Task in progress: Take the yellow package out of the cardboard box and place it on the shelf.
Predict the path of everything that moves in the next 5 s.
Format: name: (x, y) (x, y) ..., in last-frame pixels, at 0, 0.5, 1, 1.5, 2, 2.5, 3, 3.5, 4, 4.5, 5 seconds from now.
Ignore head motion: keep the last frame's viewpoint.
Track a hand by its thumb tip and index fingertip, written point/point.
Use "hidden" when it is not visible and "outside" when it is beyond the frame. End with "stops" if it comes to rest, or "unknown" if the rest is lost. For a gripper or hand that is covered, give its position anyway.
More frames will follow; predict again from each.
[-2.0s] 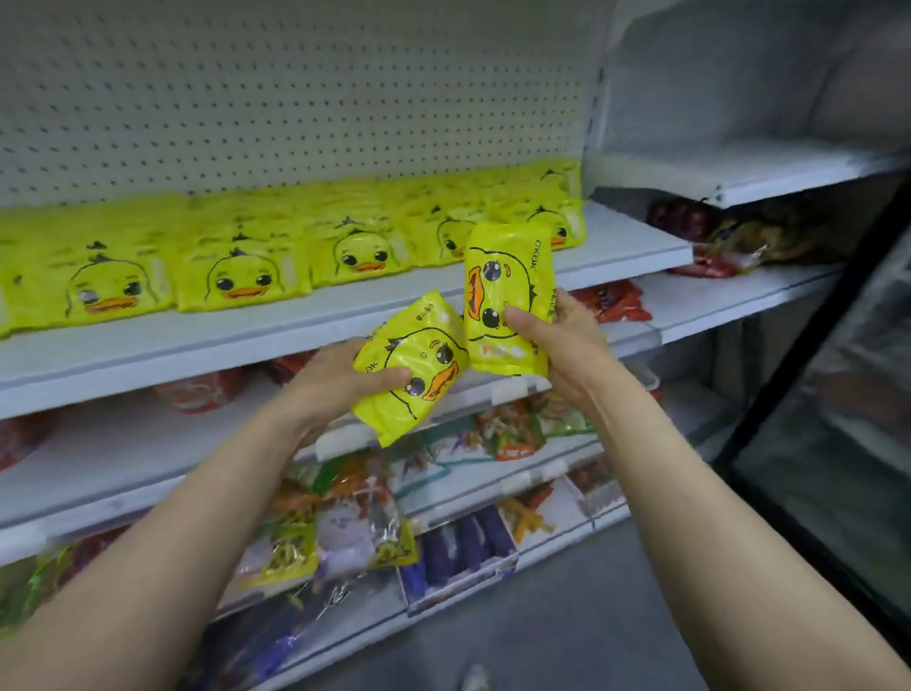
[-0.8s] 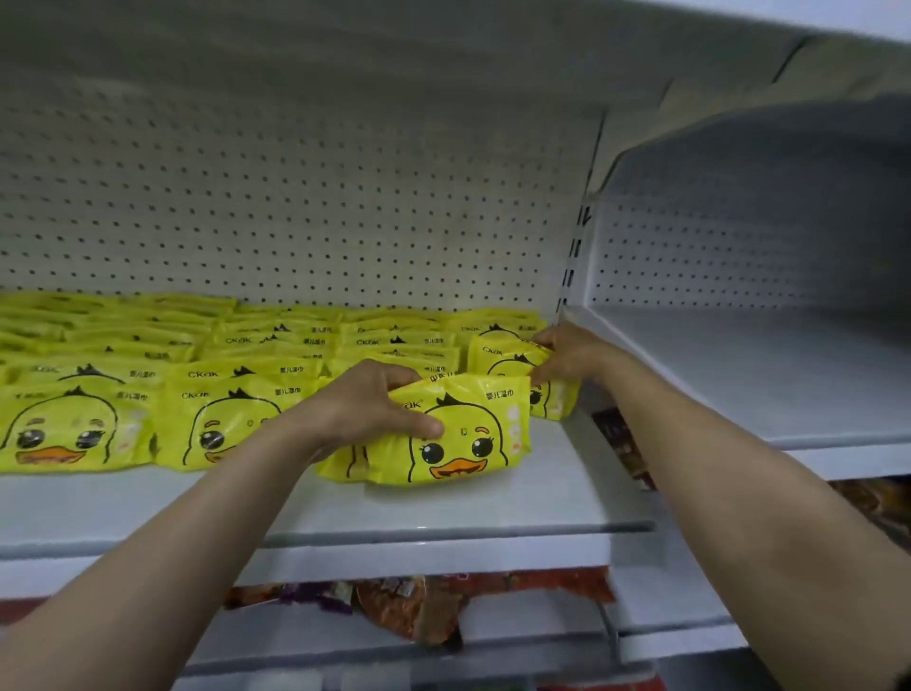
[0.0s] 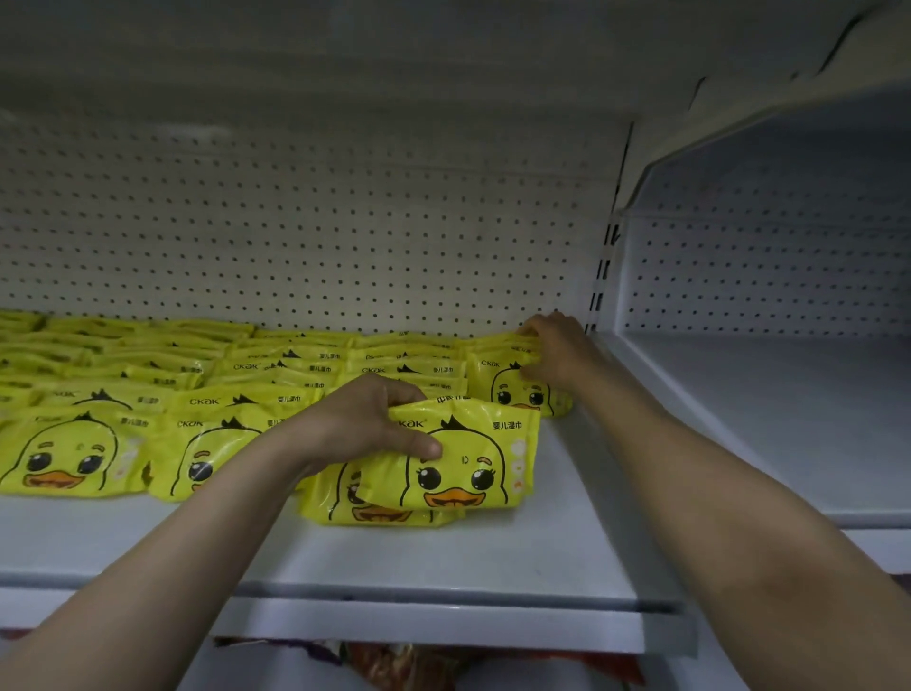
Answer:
yellow duck wipes pack: (463, 456) (507, 410) (539, 407) (523, 400) (521, 396) (510, 391) stops
left hand: (452, 459)/(437, 419) (506, 393)/(483, 375) (472, 401)/(457, 376) (470, 403)/(455, 379) (469, 403)/(454, 378) (404, 367)/(377, 345) outside unknown
right hand: (520, 376)/(521, 336) (504, 413)/(497, 366) (536, 416)/(532, 361) (517, 403)/(513, 361) (514, 401)/(514, 353) (463, 366)/(477, 320) outside outside outside outside outside

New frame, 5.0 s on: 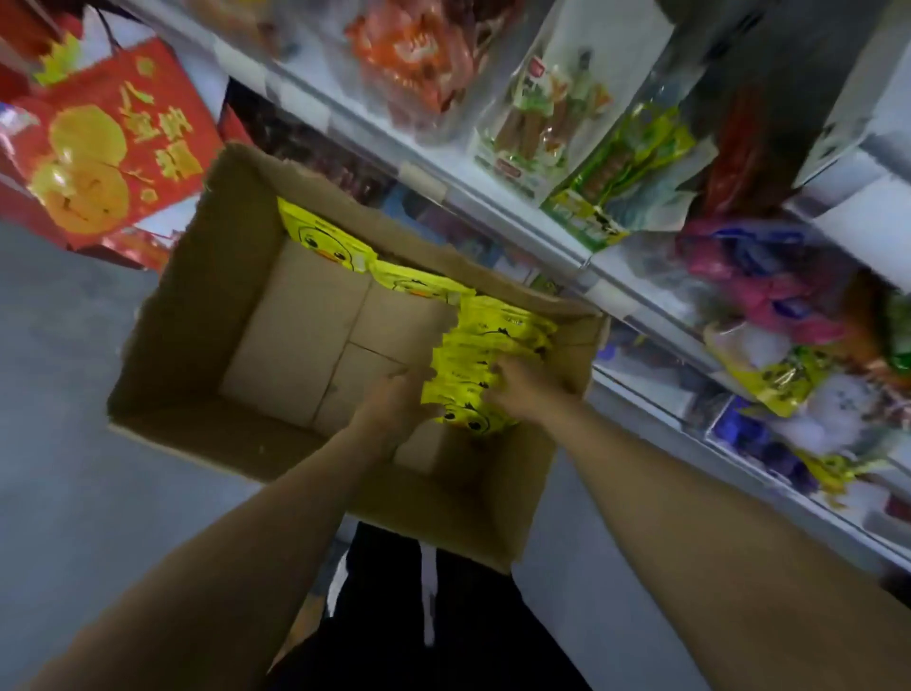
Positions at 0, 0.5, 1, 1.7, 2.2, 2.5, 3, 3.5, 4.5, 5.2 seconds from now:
yellow duck wipes pack: (463, 390) (464, 393) (486, 363) outside hidden hidden hidden outside hidden hidden
yellow duck wipes pack: (463, 413) (462, 431) (417, 415) outside outside outside outside outside hidden outside
left hand: (444, 411)/(431, 376) (435, 442)/(430, 418) (400, 407)/(392, 410) outside/(877, 512) outside outside unknown
right hand: (479, 395)/(492, 371) (462, 397)/(475, 392) (503, 344)/(494, 341) outside unknown

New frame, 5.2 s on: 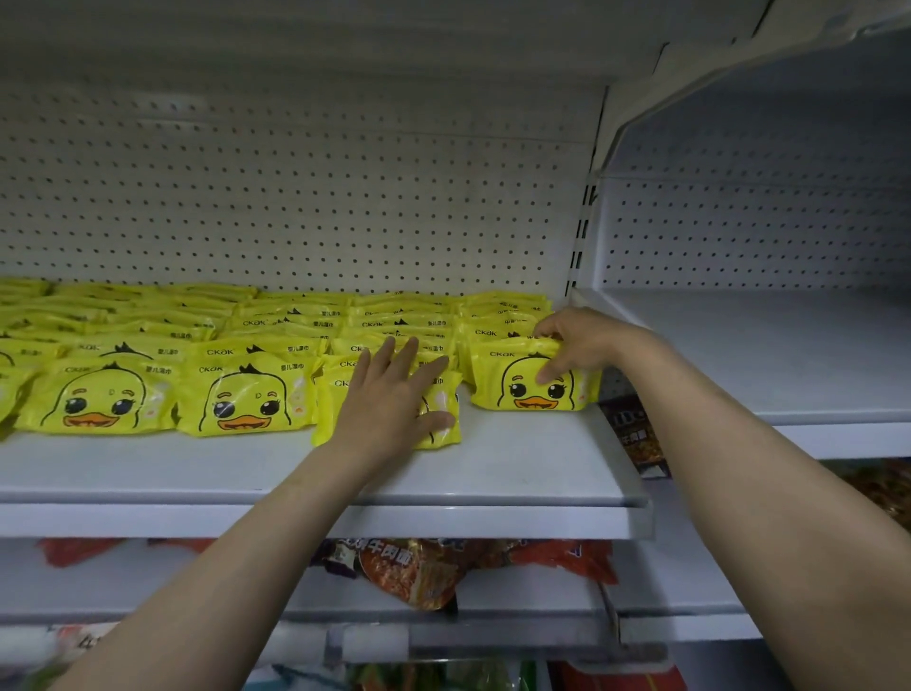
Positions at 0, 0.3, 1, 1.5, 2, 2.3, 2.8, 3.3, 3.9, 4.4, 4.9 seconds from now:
left hand: (454, 412)/(444, 350) (454, 412)/(444, 351) (452, 412)/(440, 351) (132, 354)/(110, 289) outside unknown
right hand: (535, 383)/(529, 340) (517, 379)/(518, 351) (505, 368)/(502, 319) (216, 297)/(235, 255) outside outside outside outside outside outside outside

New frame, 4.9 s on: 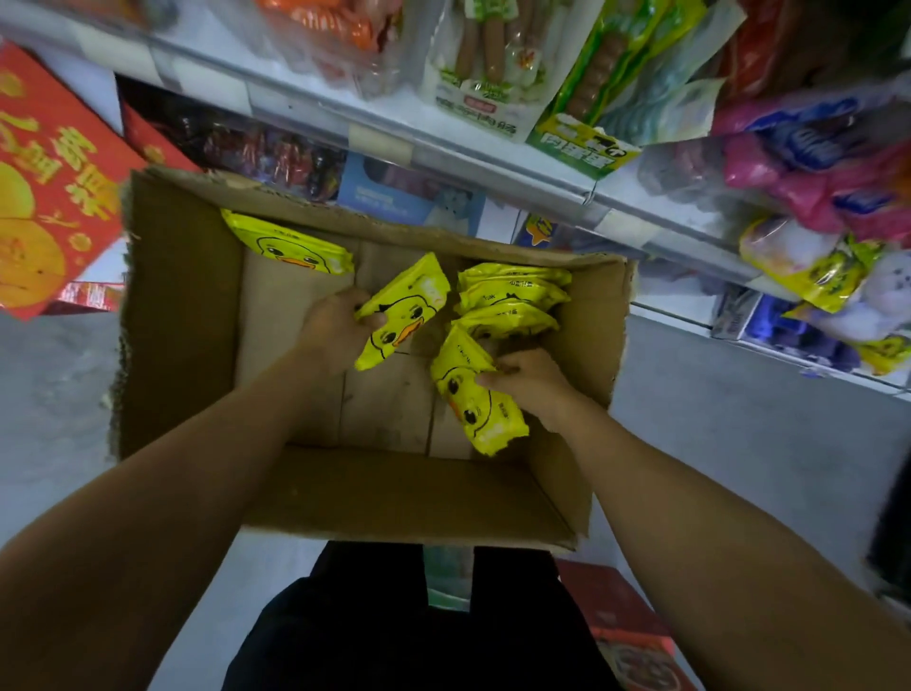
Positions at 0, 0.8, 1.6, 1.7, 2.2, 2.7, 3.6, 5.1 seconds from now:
yellow duck wipes pack: (478, 392) outside hidden hidden hidden outside hidden hidden
yellow duck wipes pack: (403, 309) (839, 420) hidden hidden outside outside hidden outside
left hand: (380, 317)/(370, 319) (783, 460)/(757, 420) unknown
right hand: (473, 383)/(481, 373) (909, 476)/(870, 433) unknown

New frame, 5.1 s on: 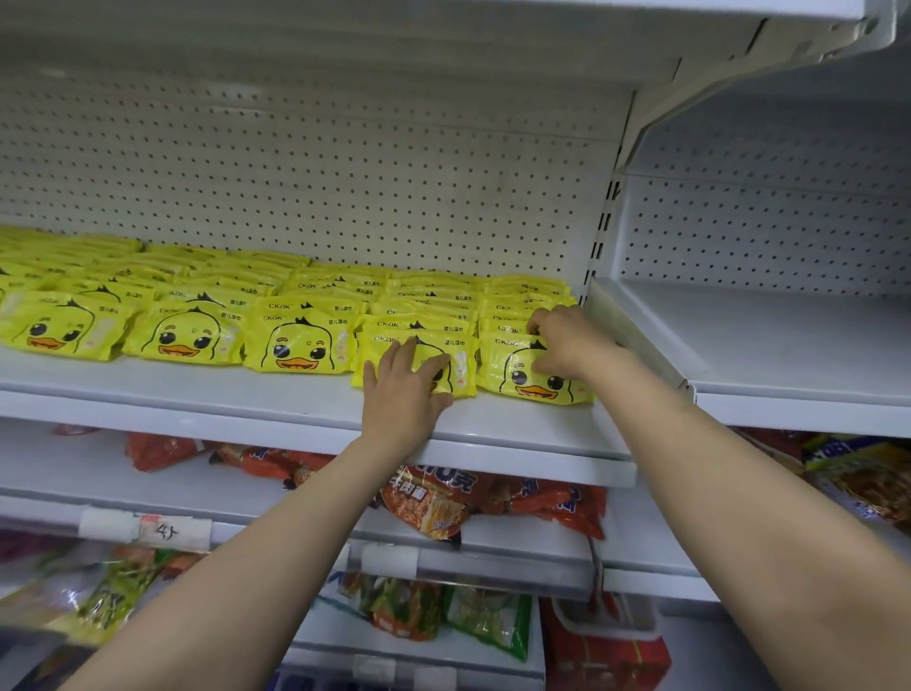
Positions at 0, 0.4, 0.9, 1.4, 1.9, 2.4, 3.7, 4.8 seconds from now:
yellow duck wipes pack: (534, 366) (499, 374) hidden hidden hidden hidden hidden hidden
left hand: (448, 393)/(443, 352) (330, 366)/(322, 311) outside outside outside outside outside outside
right hand: (543, 364)/(531, 330) (400, 335)/(407, 300) outside outside outside outside outside outside

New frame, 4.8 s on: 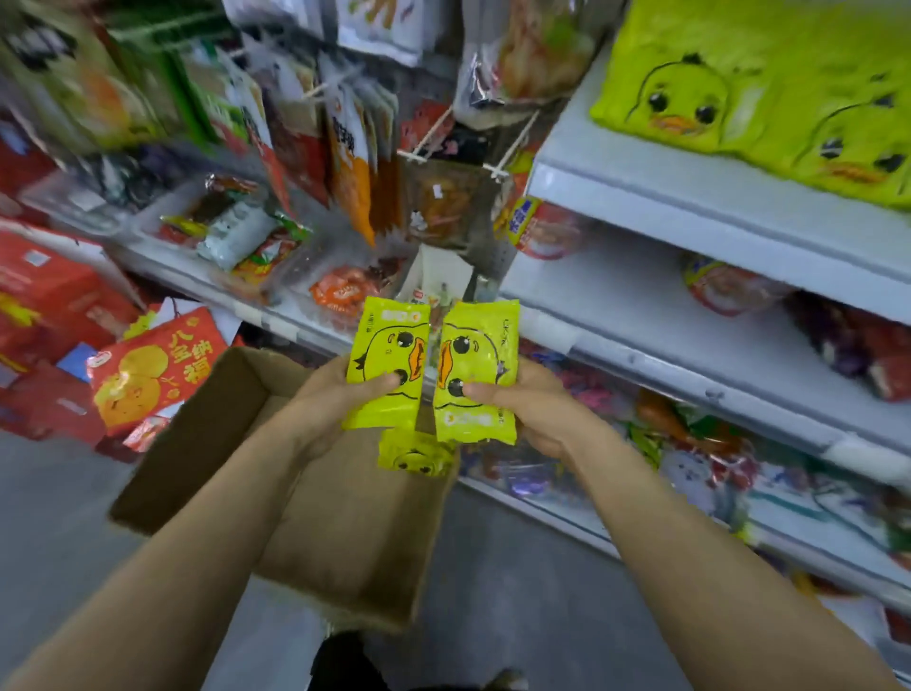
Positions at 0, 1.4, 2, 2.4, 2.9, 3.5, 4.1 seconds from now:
yellow duck wipes pack: (477, 370) (654, 119) stops
yellow duck wipes pack: (387, 363) (634, 176) (770, 131) (910, 156) (885, 154) (909, 154) outside
left hand: (402, 388)/(400, 365) (600, 183)/(599, 148) (723, 128)/(718, 96) (715, 144)/(729, 92) (686, 174)/(716, 111) (697, 166)/(704, 97) outside
right hand: (463, 400)/(464, 374) (673, 114)/(704, 75) (734, 141)/(733, 94) (879, 163)/(903, 98) (848, 157)/(867, 108) (864, 140)/(873, 77) outside

